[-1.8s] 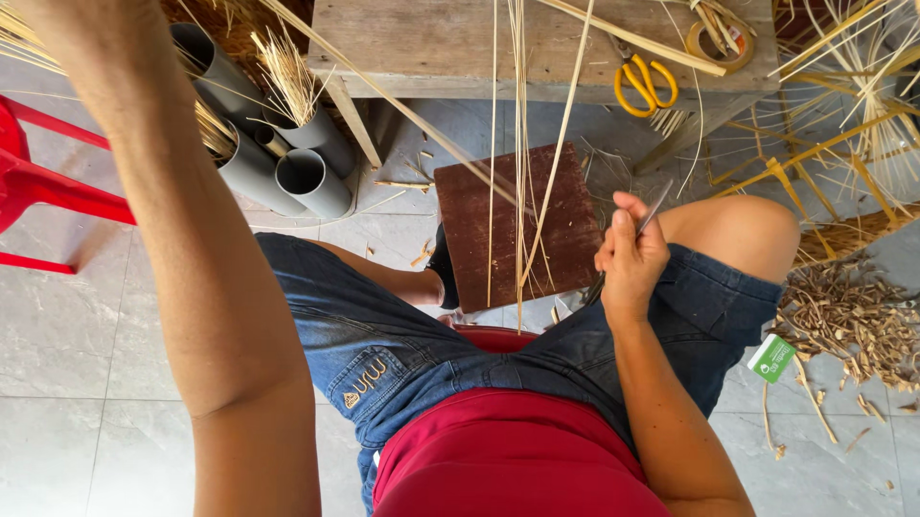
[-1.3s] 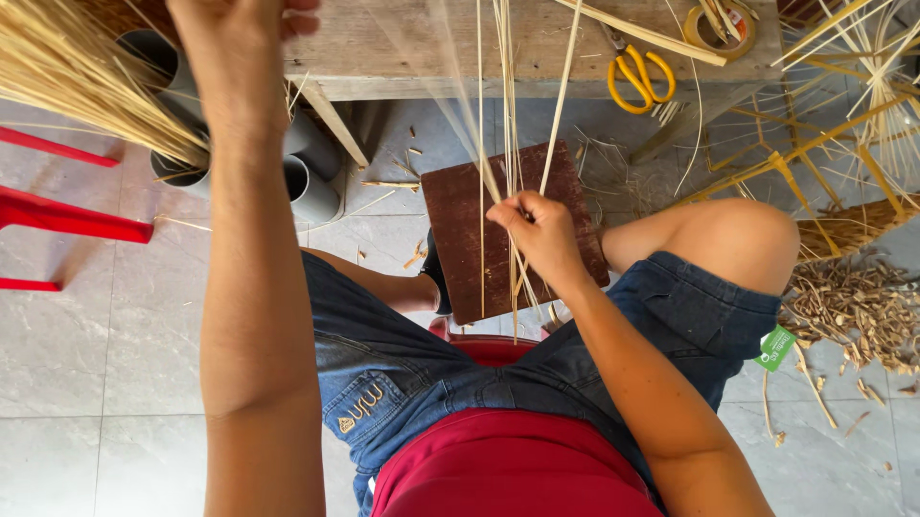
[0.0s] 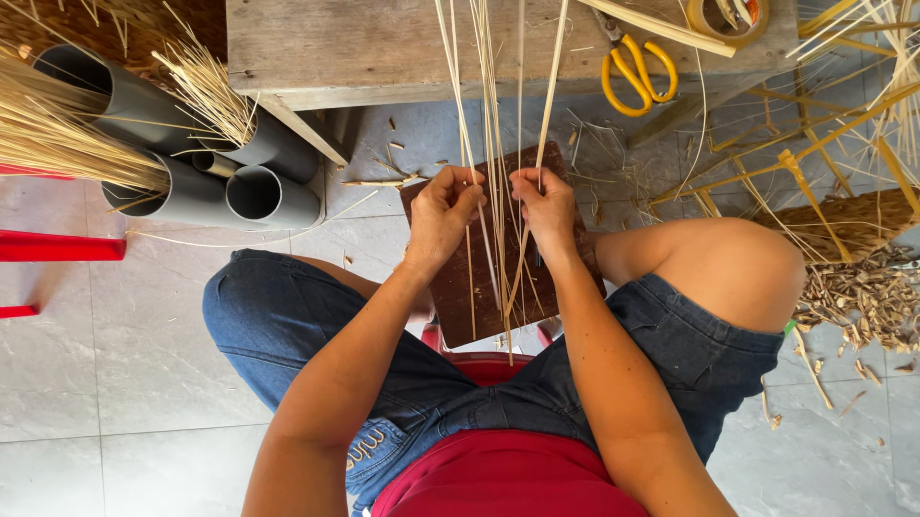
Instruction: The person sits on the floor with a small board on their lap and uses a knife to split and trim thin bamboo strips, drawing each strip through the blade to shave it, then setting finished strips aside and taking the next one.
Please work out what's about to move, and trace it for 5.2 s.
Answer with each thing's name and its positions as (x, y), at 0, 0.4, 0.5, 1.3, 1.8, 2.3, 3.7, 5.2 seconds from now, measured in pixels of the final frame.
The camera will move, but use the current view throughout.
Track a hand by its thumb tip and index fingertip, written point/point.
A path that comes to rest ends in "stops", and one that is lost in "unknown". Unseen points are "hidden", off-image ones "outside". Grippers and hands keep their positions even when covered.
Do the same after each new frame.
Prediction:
small black-handled knife: (539, 201) (508, 226) (511, 237) (512, 273) (542, 223) (527, 218) hidden (554, 364)
thin bamboo strip: (463, 129) (464, 129) (452, 128) (407, 153) (518, 135) hidden hidden hidden
thin bamboo strip: (466, 158) (466, 158) (466, 158) (466, 158) (466, 158) (461, 168) (232, 320) outside
left hand: (478, 189)/(479, 182) (480, 179)/(478, 176) (464, 162)/(462, 161) (383, 111)/(385, 98) (477, 170)/(461, 156) (477, 184)/(476, 192) (313, 328)/(317, 293) (483, 325)/(491, 303)
right hand: (513, 175)/(511, 171) (489, 216)/(483, 217) (481, 232)/(477, 234) (483, 269)/(485, 278) (519, 206)/(512, 202) (505, 215)/(504, 205) (436, 317)/(436, 310) (562, 374)/(538, 274)

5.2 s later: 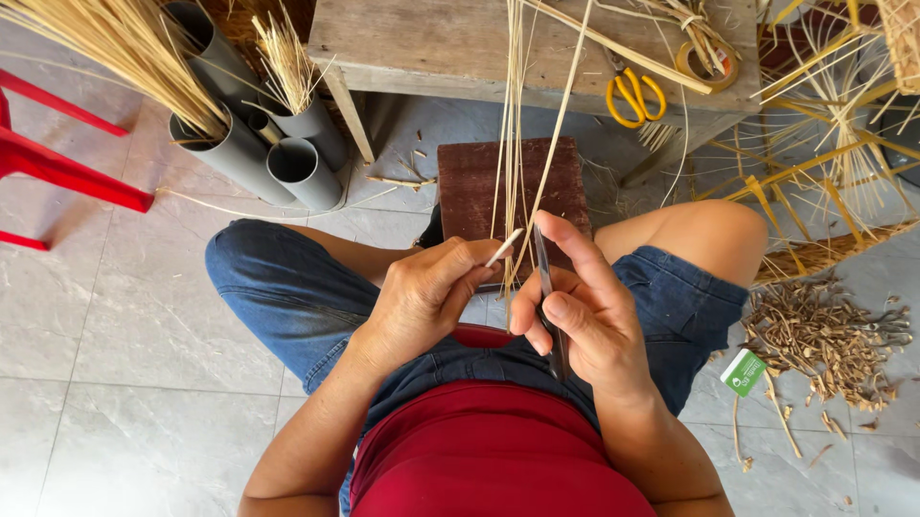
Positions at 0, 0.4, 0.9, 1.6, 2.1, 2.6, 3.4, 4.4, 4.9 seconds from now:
small black-handled knife: (548, 294) (527, 299) (534, 306) (534, 306) (531, 299) (526, 294) (529, 289) (518, 290) (491, 291)
thin bamboo strip: (500, 251) (496, 259) (504, 265) (511, 268) (513, 269) (514, 264) (487, 263) (513, 166) (454, 152)
left hand: (487, 272)/(497, 246) (501, 276)/(507, 243) (512, 282)/(518, 248) (495, 279)/(521, 247) (499, 280)/(521, 251) (510, 274)/(512, 255) (496, 285)/(486, 232) (500, 221)/(497, 210) (460, 106)/(453, 95)
right hand: (555, 298)/(543, 218) (540, 299)/(521, 237) (548, 305)/(529, 249) (541, 305)/(527, 257) (539, 293)/(529, 258) (532, 285)/(520, 250) (528, 279)/(522, 253) (490, 238)/(486, 236) (475, 268)/(476, 271)

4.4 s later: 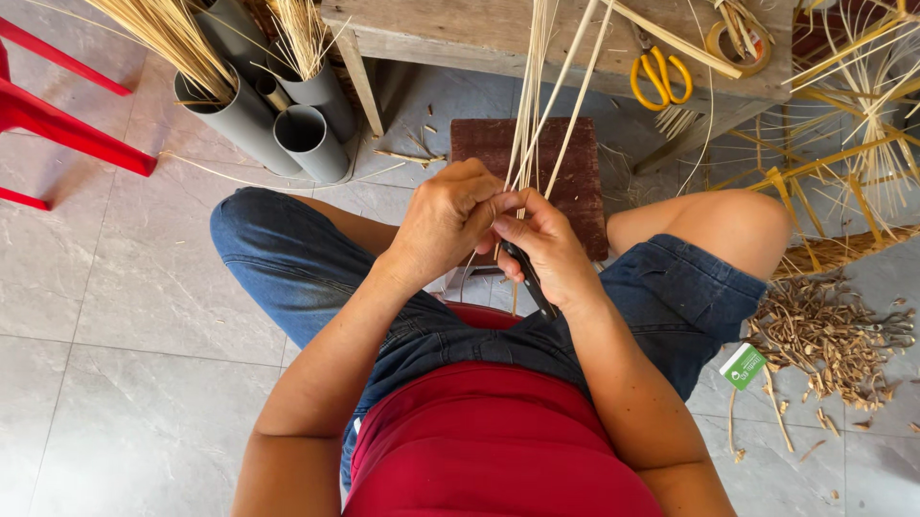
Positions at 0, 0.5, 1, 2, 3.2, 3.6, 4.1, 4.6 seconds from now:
small black-handled knife: (526, 273) (497, 273) (515, 265) (530, 255) hidden hidden (578, 245) (561, 239)
thin bamboo strip: (532, 144) (470, 126) (522, 128) (465, 137) (469, 102) (451, 0) (547, 148) (534, 203)
left hand: (513, 201)/(510, 190) (480, 77)/(472, 65) (504, 186)/(502, 184) (475, 197)/(478, 180) (482, 112)/(488, 95) (453, 23)/outside (513, 177)/(520, 166) (542, 218)/(548, 190)
right hand: (501, 218)/(496, 217) (482, 249)/(482, 252) (494, 230)/(493, 232) (511, 226)/(506, 223) (488, 263)/(483, 267) (477, 290)/(473, 290) (575, 235)/(572, 185) (557, 266)/(565, 199)

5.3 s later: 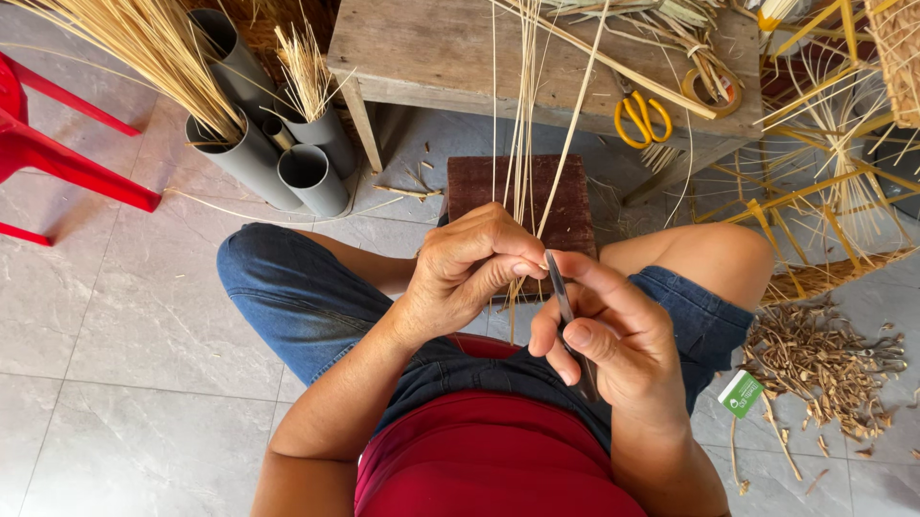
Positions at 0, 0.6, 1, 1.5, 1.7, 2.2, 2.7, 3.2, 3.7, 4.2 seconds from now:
small black-handled knife: (566, 316) (572, 324) (570, 322) (575, 320) (575, 319) (571, 311) (565, 300) (563, 304) (565, 297) (573, 290)
thin bamboo strip: (543, 264) (541, 279) (541, 284) (544, 280) (545, 278) (546, 276) (549, 275) (548, 278) (544, 272) (551, 263)
right hand: (578, 324)/(561, 258) (587, 327)/(560, 274) (585, 324)/(559, 278) (587, 321)/(561, 279) (586, 318)/(560, 278) (586, 312)/(564, 279) (584, 297)/(569, 279) (575, 296)/(555, 269) (573, 295)/(556, 264) (590, 288)/(569, 254)

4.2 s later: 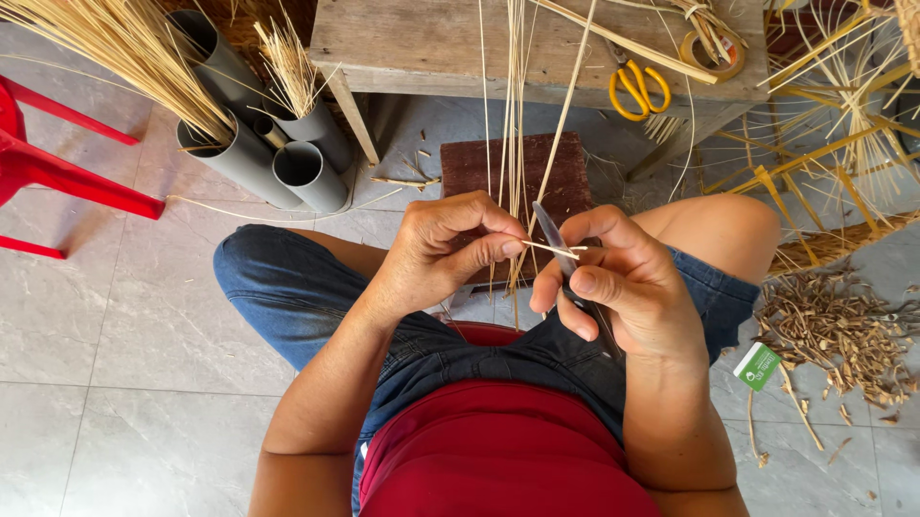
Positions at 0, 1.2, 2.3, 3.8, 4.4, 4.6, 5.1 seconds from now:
small black-handled knife: (571, 273) (494, 259) (553, 228) (586, 193) (580, 200) (598, 190) (661, 213)
thin bamboo strip: (546, 247) (528, 209) (546, 228) (545, 222) (547, 213) (545, 218) (529, 259)
left hand: (516, 247)/(520, 239) (483, 282)/(490, 269) (461, 348)/(455, 358) (449, 316)/(462, 285) (465, 299)/(475, 307) (436, 321)/(444, 333) (402, 330)/(414, 340)
right hand: (587, 270)/(565, 236) (530, 276)/(530, 263) (557, 235)/(554, 211) (578, 200)/(582, 182) (573, 195)/(573, 179) (596, 183)/(598, 170) (670, 151)/(677, 141)

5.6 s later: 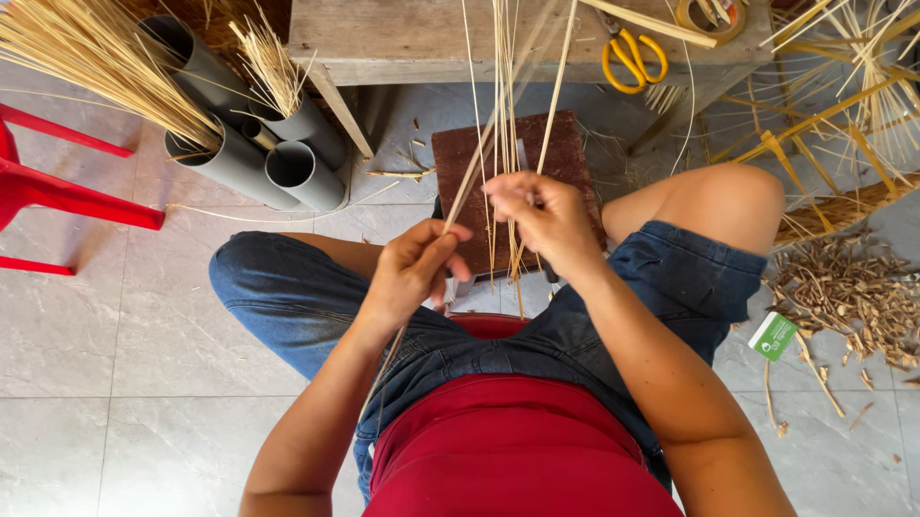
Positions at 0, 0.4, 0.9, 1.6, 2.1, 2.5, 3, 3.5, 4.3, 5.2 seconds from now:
small black-handled knife: (529, 194) (532, 159) (611, 48) (572, 66) (557, 91) (653, 55) (517, 194) (546, 177) (567, 176) (585, 206)
thin bamboo strip: (454, 215) (484, 204) (453, 128) (461, 174) hidden hidden hidden hidden hidden hidden
thin bamboo strip: hidden hidden hidden hidden (499, 148) (553, 105) (511, 150) (545, 102) (539, 148) (540, 170)
left hand: (449, 236)/(465, 235) (472, 209)/(487, 207) (457, 115)/(463, 101) (478, 153)/(465, 153) (495, 183)/(499, 175) (458, 217)/(464, 204) (457, 159)/(461, 131) (552, 102)/(562, 73) (533, 157)/(544, 142) (535, 172)/(538, 161)
right hand: (505, 193)/(495, 190) (511, 157)/(506, 173) (581, 54)/(578, 61) (555, 72)/(542, 71) (520, 84)/(517, 70) (612, 35)/(607, 31) (489, 194)/(484, 188) (530, 181)/(513, 151) (572, 192)/(559, 136) (593, 190)/(555, 167)

